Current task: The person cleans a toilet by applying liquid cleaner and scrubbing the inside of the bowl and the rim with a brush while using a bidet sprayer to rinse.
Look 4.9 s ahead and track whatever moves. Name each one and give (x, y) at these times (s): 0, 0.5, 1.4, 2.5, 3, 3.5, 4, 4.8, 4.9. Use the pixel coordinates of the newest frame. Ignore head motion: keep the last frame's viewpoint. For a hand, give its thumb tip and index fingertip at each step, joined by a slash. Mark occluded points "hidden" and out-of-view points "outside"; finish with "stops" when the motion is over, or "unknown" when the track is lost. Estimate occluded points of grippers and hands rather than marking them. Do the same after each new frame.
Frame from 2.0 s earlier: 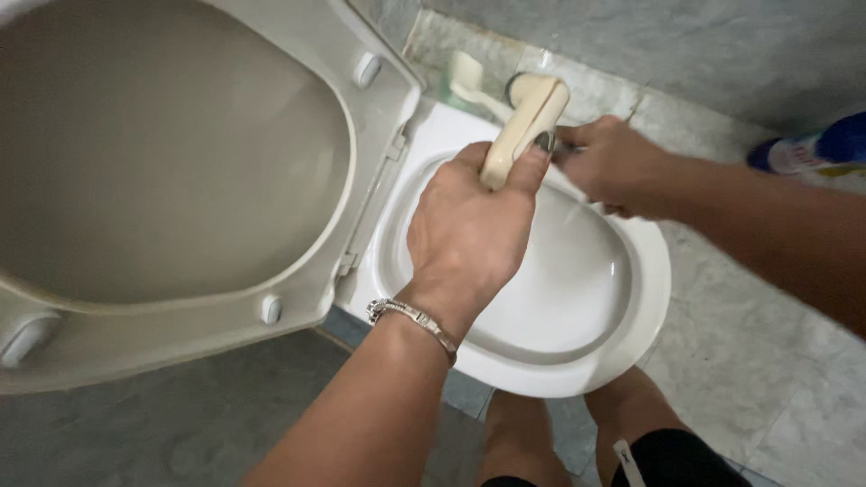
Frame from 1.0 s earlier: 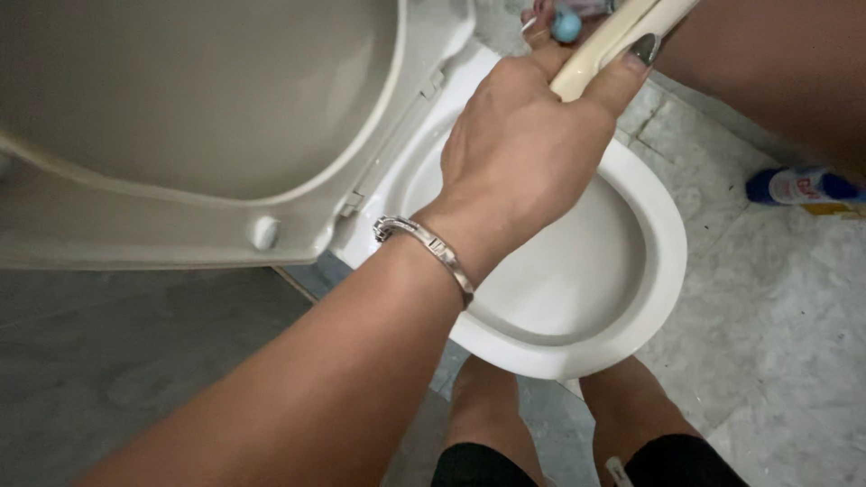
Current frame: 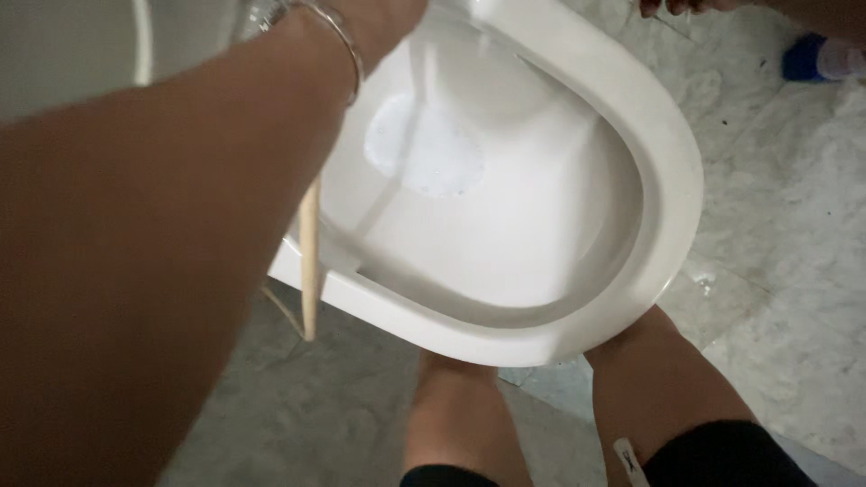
cream and teal toilet brush: outside outside outside (640, 20) (683, 98) (704, 145) (670, 140) (699, 197) (711, 192)
right hand: (582, 41)/(585, 35) outside outside (688, 111)/(693, 80) (730, 181)/(736, 159) (733, 250)/(732, 223) (693, 236)/(687, 214) (718, 284)/(707, 273) (727, 272)/(708, 263)

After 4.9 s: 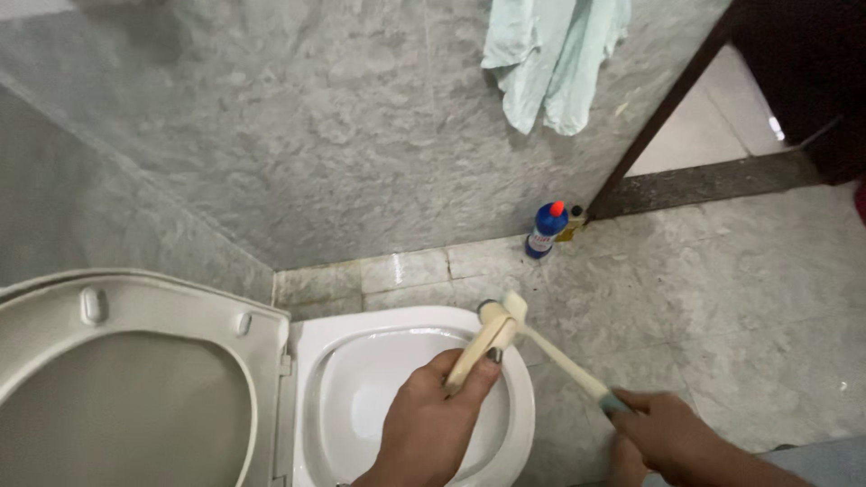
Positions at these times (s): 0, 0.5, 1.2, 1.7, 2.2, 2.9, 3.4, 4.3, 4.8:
cream bidet sprayer: (480, 346) (468, 369) (509, 363) (509, 378) (512, 373) (506, 368) (507, 389) (509, 382) (517, 383)
cream and teal toilet brush: (568, 365) (544, 366) (534, 397) (516, 388) (519, 402) (545, 450) (525, 413) (518, 407) (464, 366)
left hand: (493, 361)/(477, 362) (488, 373)/(462, 382) (524, 372)/(493, 388) (528, 386)/(494, 405) (528, 388)/(495, 408) (517, 382)/(495, 413) (525, 403)/(494, 428) (526, 395)/(495, 421) (533, 395)/(500, 416)
right hand: (607, 410)/(605, 401) (587, 405)/(590, 402) (568, 429)/(565, 420) (549, 426)/(550, 413) (538, 429)/(539, 419) (567, 467)/(576, 476) (550, 436)/(554, 457) (539, 420)/(537, 417) (508, 398)/(518, 425)

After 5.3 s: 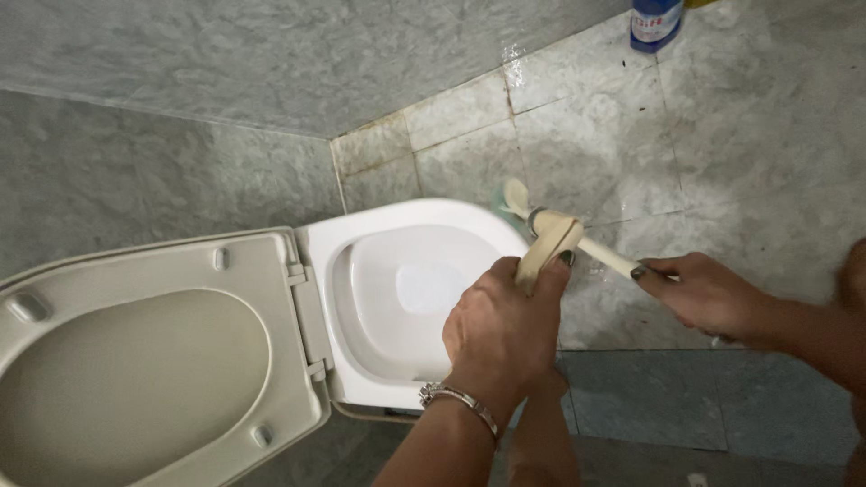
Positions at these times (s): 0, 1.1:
cream and teal toilet brush: (602, 254) (578, 247)
right hand: (639, 272)/(639, 265) (625, 286)/(624, 269)

